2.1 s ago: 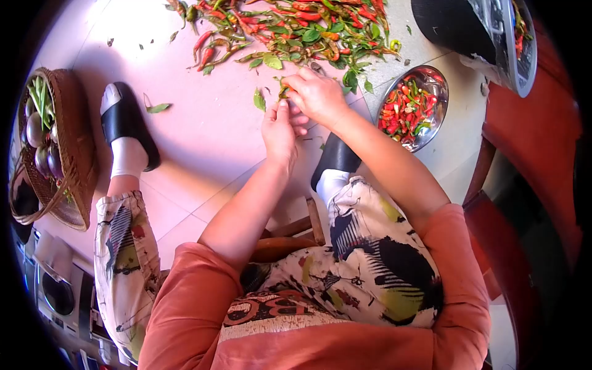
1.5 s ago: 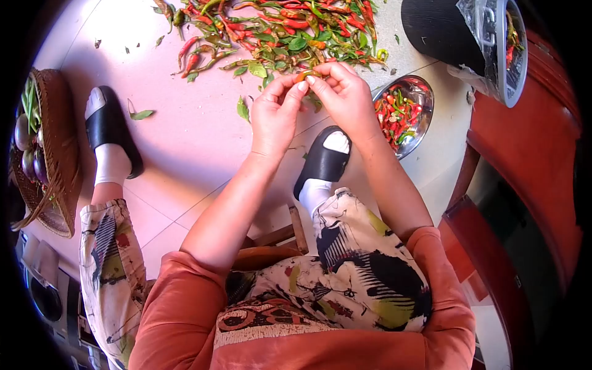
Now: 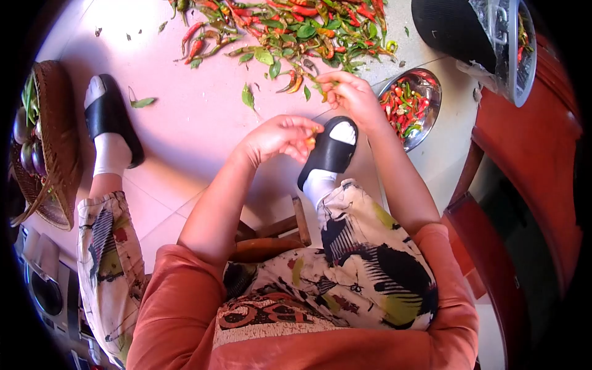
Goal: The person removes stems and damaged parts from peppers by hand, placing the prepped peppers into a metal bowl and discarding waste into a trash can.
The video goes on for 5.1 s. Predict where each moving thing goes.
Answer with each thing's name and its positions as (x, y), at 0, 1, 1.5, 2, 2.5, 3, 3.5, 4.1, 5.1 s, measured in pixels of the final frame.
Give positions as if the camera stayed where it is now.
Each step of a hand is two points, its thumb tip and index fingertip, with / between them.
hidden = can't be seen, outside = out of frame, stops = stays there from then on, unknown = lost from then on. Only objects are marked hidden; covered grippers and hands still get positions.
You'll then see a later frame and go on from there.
orange-green chili pepper: (319, 88) (333, 68) (366, 84) hidden hidden hidden hidden hidden hidden
slender yellow-orange chili pepper: (297, 83) (297, 83) (297, 83) (297, 83) (298, 71) (322, 67) (328, 70) (344, 91) hidden
left hand: (311, 132)/(320, 133) (301, 72)/(312, 74) (322, 70)/(330, 73) (316, 121)/(317, 126) (311, 119)/(306, 128) (314, 77)/(315, 77) (323, 81)/(321, 75) (332, 81)/(331, 77) (311, 83)/(311, 72)
right hand: (334, 87)/(320, 82) (320, 68)/(325, 64) (364, 63)/(358, 62) (515, 43)/(522, 39) (296, 75)/(300, 62) (326, 67)/(326, 58) (336, 71)/(338, 67) (349, 73)/(340, 66) (317, 48)/(327, 43)

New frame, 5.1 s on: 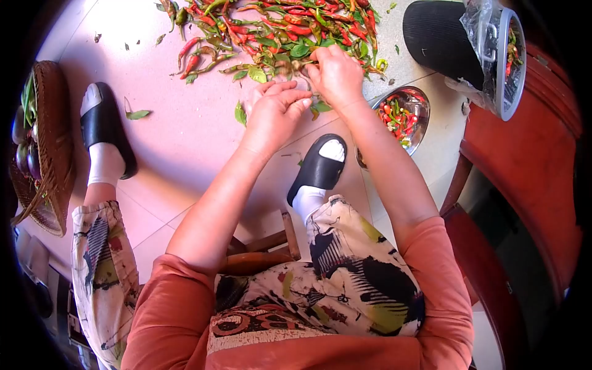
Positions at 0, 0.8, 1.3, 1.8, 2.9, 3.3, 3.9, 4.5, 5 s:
plump green pepper: hidden (324, 77) (307, 100) (294, 88) (313, 104) (317, 106) (321, 111) (291, 102) (340, 91)
left hand: (301, 102)/(302, 92) (289, 85)/(295, 84) (297, 80)/(304, 83) (278, 74)/(282, 81) (301, 94)/(304, 102) (309, 97)/(315, 107) (269, 81)/(284, 78) (275, 81)/(298, 103) (279, 79)/(309, 83)
right hand: (308, 67)/(318, 62) (330, 70)/(325, 70) (321, 83)/(316, 83) (308, 90)/(303, 80) (311, 108)/(313, 101) (324, 106)/(326, 104) (333, 110)/(331, 104) (445, 65)/(454, 52) (339, 98)/(338, 80)

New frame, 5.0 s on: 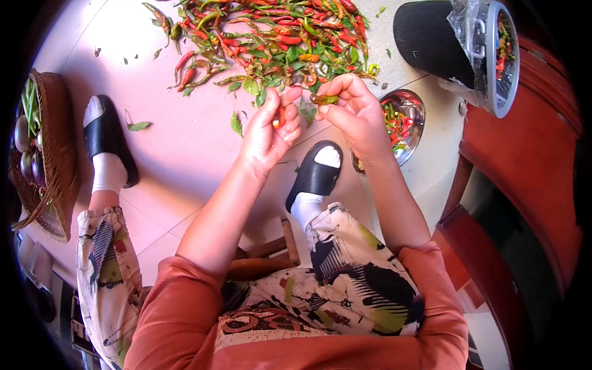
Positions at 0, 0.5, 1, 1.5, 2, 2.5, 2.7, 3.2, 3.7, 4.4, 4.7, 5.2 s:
plump green pepper: (325, 99) (549, 88) hidden hidden hidden hidden hidden hidden hidden hidden hidden hidden
green-red chili pepper: hidden hidden hidden hidden (320, 87) (310, 98) (307, 96) (294, 100) (302, 99) (301, 102) (295, 100) (264, 112)
left hand: (268, 89)/(297, 93) (283, 106)/(298, 111) (316, 107)/(342, 117) (306, 111)/(324, 117) (293, 107)/(304, 107) (296, 91)/(301, 88) (291, 92)/(295, 87) (289, 94)/(299, 87) (304, 111)/(296, 96) (294, 111)/(296, 96) (287, 108)/(294, 97) (285, 104)/(295, 113)
right hand: (323, 106)/(323, 87) (544, 90)/(544, 85) (387, 132)/(385, 119) (329, 80)/(330, 72) (320, 91)/(325, 80) (308, 106)/(313, 96) (309, 104)/(317, 92) (313, 116)/(312, 112) (317, 97)/(314, 80) (325, 85)/(322, 70) (320, 94)/(314, 85) (315, 80)/(313, 73)

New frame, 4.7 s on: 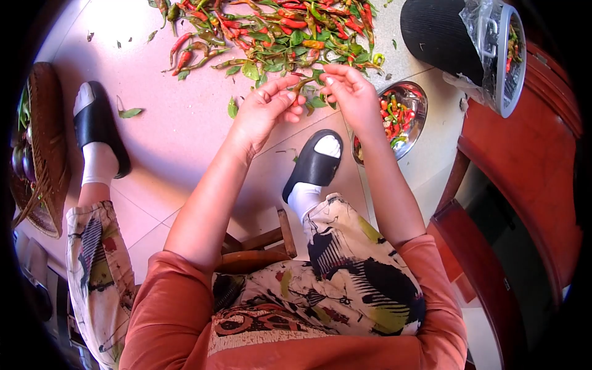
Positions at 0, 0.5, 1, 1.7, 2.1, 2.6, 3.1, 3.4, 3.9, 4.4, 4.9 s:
green-red chili pepper: (300, 86) (266, 98) (281, 120) hidden hidden hidden hidden hidden hidden hidden hidden
shriveled brownish chili pepper: hidden (311, 59) (531, 73) hidden hidden hidden hidden hidden hidden hidden hidden
thin green chili pepper: hidden hidden hidden (328, 82) (323, 90) (316, 89) (306, 113) (295, 106) hidden hidden hidden
curved olive-green chili pepper: hidden hidden hidden hidden hidden hidden (323, 77) (323, 77) (335, 83) (332, 94) (310, 92)
left hand: (291, 94)/(298, 83) (289, 90)/(298, 100) (289, 92)/(300, 99) (296, 98)/(301, 104) (308, 95)/(311, 92) (311, 98)/(313, 95) (306, 118)/(306, 112) (298, 113)/(301, 107) (293, 83)/(297, 83) (307, 83)/(311, 77) (306, 82)/(303, 78)
right hand: (326, 81)/(320, 72) (322, 66)/(320, 58) (524, 89)/(529, 86) (325, 89)/(331, 80) (325, 94)/(329, 79) (325, 91)/(326, 83) (317, 115)/(318, 113) (330, 91)/(328, 86) (348, 95)/(335, 93) (341, 96)/(323, 95) (310, 99)/(312, 89)

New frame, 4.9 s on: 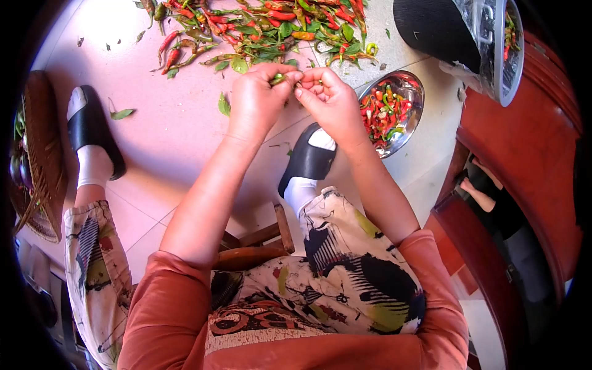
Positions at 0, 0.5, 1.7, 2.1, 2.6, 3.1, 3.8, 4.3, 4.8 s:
small green-orange chili pepper: hidden hidden hidden (348, 50) (330, 58) (325, 75) (308, 99) hidden hidden
stubby yellow-orange pepper: (303, 35) (303, 35) (303, 35) (303, 35) (303, 35) (303, 35) (303, 35) (303, 35) (312, 48)
left hand: (294, 73)/(290, 70) (299, 87)/(304, 81) (295, 76)/(304, 68) (385, 147)/(370, 123) (310, 86)/(313, 82) (319, 73)/(321, 67) (295, 90)/(301, 93) (299, 88)/(304, 93) (286, 71)/(293, 71)
right hand: (298, 91)/(301, 81) (306, 91)/(298, 85) (539, 68)/(555, 75) (352, 50)/(357, 38) (333, 64)/(337, 55) (336, 73)/(326, 72) (333, 104)/(324, 102) (329, 34)/(328, 24) (322, 50)/(317, 49)

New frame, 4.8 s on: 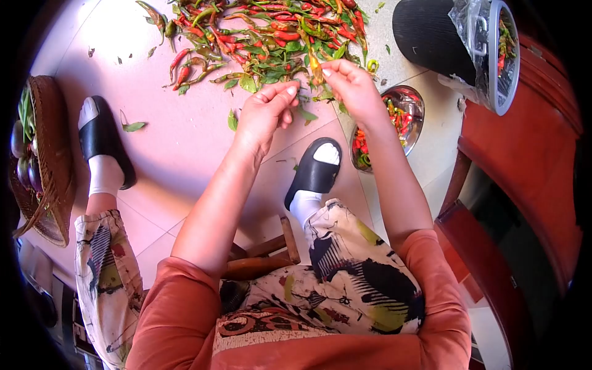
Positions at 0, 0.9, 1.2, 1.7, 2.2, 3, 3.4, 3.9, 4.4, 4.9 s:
orange-red chili pepper: hidden (287, 35) (280, 37) (311, 69) (316, 81) (322, 105) (546, 76) hidden hidden hidden
red chili pepper: hidden hidden hidden hidden hidden hidden hidden hidden (275, 48) (302, 49)
left hand: (292, 91)/(299, 90) (291, 99)/(294, 84) (288, 102)/(298, 81) (289, 74)/(303, 74) (309, 86)/(309, 77) (296, 97)/(316, 94) (288, 97)/(302, 99) (270, 82)/(284, 98) (268, 80)/(282, 94) (285, 73)/(290, 70)
right hand: (325, 70)/(320, 69) (440, 37)/(434, 24) (284, 40)/(281, 28) (322, 64)/(313, 53) (321, 85)/(324, 74) (337, 102)/(336, 99) (542, 74)/(550, 73) (277, 43)/(279, 35) (280, 53)/(286, 41) (295, 64)/(293, 64)

